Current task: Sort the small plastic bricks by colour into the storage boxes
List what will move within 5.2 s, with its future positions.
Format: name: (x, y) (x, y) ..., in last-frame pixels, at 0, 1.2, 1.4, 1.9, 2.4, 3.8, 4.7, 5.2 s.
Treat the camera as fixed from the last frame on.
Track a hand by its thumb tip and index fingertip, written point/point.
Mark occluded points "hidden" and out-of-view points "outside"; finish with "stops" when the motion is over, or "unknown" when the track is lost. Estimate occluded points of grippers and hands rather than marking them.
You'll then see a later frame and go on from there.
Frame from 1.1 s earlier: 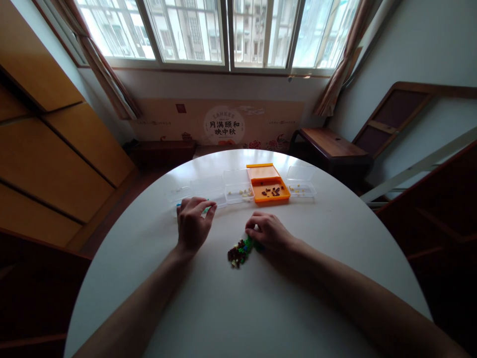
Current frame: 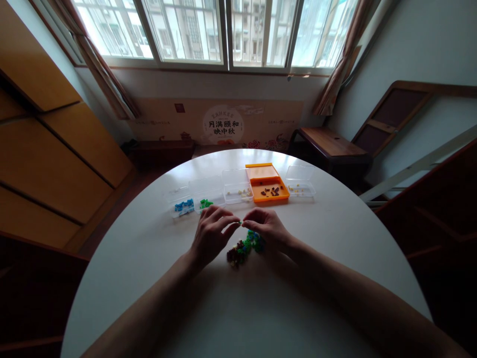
small blue brick: hidden hidden hidden hidden hidden (244, 224) (218, 205) hidden
left hand: (238, 223)/(238, 222) (212, 203)/(213, 202) (215, 205)/(217, 205) (225, 213)/(227, 212) (228, 217)/(230, 216) (238, 230)/(242, 228) (216, 206)/(216, 208) (202, 199)/(203, 197)
right hand: (244, 224)/(244, 222) (260, 233)/(250, 232) (259, 233)/(249, 235) (254, 236)/(248, 236) (254, 237)/(248, 236) (247, 228)/(246, 227) (249, 222)/(247, 221) (255, 224)/(250, 221)

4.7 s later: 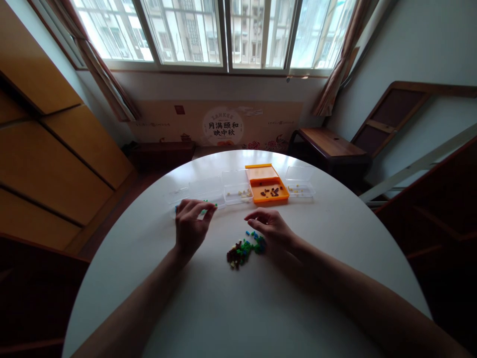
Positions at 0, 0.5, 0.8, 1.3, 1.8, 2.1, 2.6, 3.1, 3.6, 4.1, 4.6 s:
small blue brick: hidden hidden hidden hidden (244, 224) (243, 229) (200, 199) hidden hidden hidden hidden
small blue brick: hidden hidden hidden hidden hidden hidden hidden hidden hidden (244, 230) (239, 221)
left hand: (215, 207)/(214, 209) (201, 201)/(202, 199) (215, 208)/(218, 207) (220, 211)/(223, 210) (240, 230)/(241, 225) (242, 232)/(245, 228) (200, 200)/(200, 197) (212, 206)/(214, 203) (226, 217)/(229, 215) (228, 218)/(231, 217) (239, 226)/(239, 223)
right hand: (247, 223)/(245, 221) (253, 225)/(248, 222) (263, 234)/(255, 235) (263, 240)/(255, 242) (244, 229)/(244, 226) (242, 231)/(245, 225) (261, 233)/(258, 226) (269, 240)/(265, 237) (259, 234)/(254, 234) (245, 228)/(243, 231) (239, 221)/(240, 224)

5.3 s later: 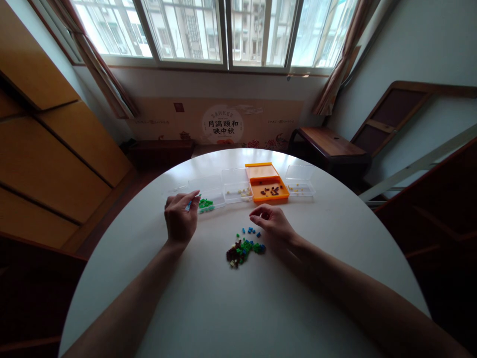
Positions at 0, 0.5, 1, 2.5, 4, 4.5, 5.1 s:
left hand: (199, 197)/(200, 192) (206, 199)/(208, 194) (224, 212)/(228, 209) (197, 194)/(196, 197) (240, 228)/(240, 224) (232, 219)/(232, 221) (200, 197)/(202, 197)
right hand: (250, 217)/(250, 218) (251, 231)/(246, 235) (240, 234)/(236, 237) (251, 228)/(246, 224) (241, 223)/(243, 227) (244, 224)/(241, 224) (248, 232)/(245, 229)

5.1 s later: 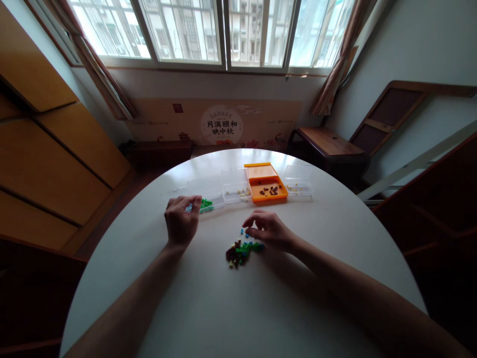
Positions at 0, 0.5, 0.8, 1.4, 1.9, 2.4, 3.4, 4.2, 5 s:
small green brick: hidden hidden hidden hidden hidden (245, 234) (207, 200) hidden hidden
left hand: (200, 198)/(201, 199) (206, 202)/(208, 202) (210, 203)/(212, 205) (218, 209)/(220, 211) (219, 210)/(221, 212) (228, 220)/(230, 220) (206, 202)/(205, 202) (209, 202)/(207, 204) (237, 231)/(242, 230)
right hand: (246, 232)/(243, 229) (255, 248)/(248, 245) (253, 248)/(248, 248) (253, 244)/(248, 245) (252, 245)/(246, 244) (249, 234)/(245, 235) (253, 235)/(247, 234) (254, 246)/(248, 243) (244, 229)/(247, 226)

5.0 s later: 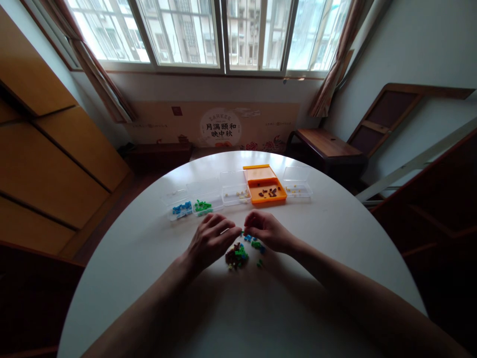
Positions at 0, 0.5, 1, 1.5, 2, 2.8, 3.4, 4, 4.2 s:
small green brick: (243, 232) (205, 203) hidden hidden hidden hidden hidden hidden hidden
small green brick: hidden hidden hidden hidden (249, 245) (243, 232) (203, 202) hidden hidden
left hand: (237, 234)/(241, 233) (204, 205)/(203, 206) (207, 206)/(205, 212) (218, 211)/(216, 218) (222, 215)/(220, 221) (240, 236)/(242, 235) (202, 203)/(201, 204) (206, 204)/(203, 211) (211, 207)/(209, 212)
right hand: (244, 232)/(246, 229) (250, 232)/(252, 231) (261, 242)/(257, 239) (257, 248)/(254, 246) (255, 248)/(251, 248) (243, 234)/(245, 232) (250, 229)/(251, 228) (262, 237)/(256, 236) (260, 244)/(255, 242)

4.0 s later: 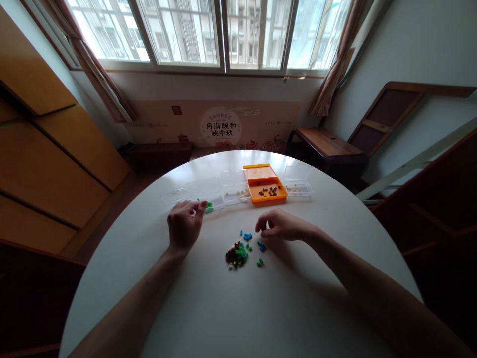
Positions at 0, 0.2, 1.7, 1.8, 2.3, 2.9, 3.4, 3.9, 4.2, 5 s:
small green brick: hidden hidden (241, 228) (240, 229) (204, 204) hidden hidden hidden hidden hidden
small green brick: hidden hidden hidden hidden hidden (244, 232) (241, 232) (197, 199) hidden hidden
left hand: (207, 203)/(204, 209) (212, 205)/(209, 211) (238, 234)/(239, 232) (235, 231)/(237, 231) (203, 204)/(202, 202) (230, 229)/(232, 226) (236, 234)/(240, 234) (196, 198)/(195, 201) (199, 199)/(199, 203) (240, 234)/(242, 232)
right hand: (262, 235)/(256, 234) (260, 242)/(256, 240) (241, 228)/(241, 230) (241, 227)/(241, 228) (250, 241)/(245, 241) (246, 233)/(245, 234) (242, 232)/(242, 234) (250, 241)/(247, 240) (257, 242)/(250, 242) (246, 232)/(246, 235)

